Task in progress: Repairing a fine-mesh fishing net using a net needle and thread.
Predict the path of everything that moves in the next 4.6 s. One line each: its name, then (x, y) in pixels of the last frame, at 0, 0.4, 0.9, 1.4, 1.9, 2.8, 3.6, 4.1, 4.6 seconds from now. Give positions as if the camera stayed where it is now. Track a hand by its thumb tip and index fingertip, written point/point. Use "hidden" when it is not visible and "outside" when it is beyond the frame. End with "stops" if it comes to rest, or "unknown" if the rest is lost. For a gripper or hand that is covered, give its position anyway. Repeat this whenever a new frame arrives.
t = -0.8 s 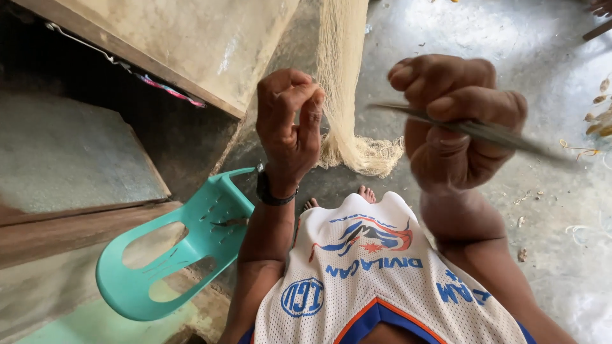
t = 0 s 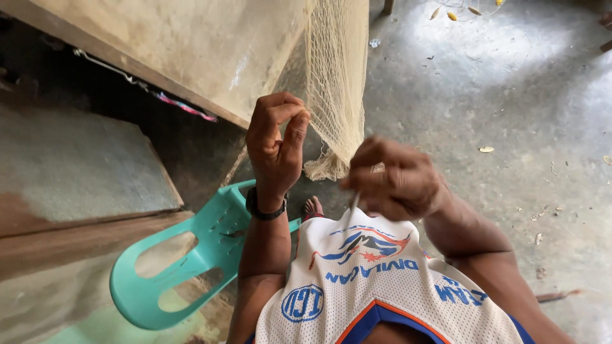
slim grey net needle: (356, 199) (382, 125) (224, 164) (208, 176) (171, 177) hidden (156, 49) (129, 57) (145, 55)
cream fine-mesh fishing net: (337, 86) (281, 74) (205, 64) (219, 93) (216, 87) (173, 62) (147, 63) (143, 68) (132, 65)
left hand: (304, 113)/(305, 111) (242, 81)/(245, 83) (181, 55)/(179, 59) (192, 100)/(203, 94) (194, 90)/(197, 88) (138, 42)/(160, 44) (121, 43)/(142, 39) (126, 51)/(138, 51) (119, 53)/(135, 47)
right hand: (360, 206)/(344, 187) (361, 131)/(356, 122) (227, 165)/(225, 155) (212, 178)/(206, 165) (172, 177)/(168, 164) (152, 120)/(146, 107) (166, 47)/(160, 48) (151, 60)/(136, 53) (165, 62)/(150, 54)

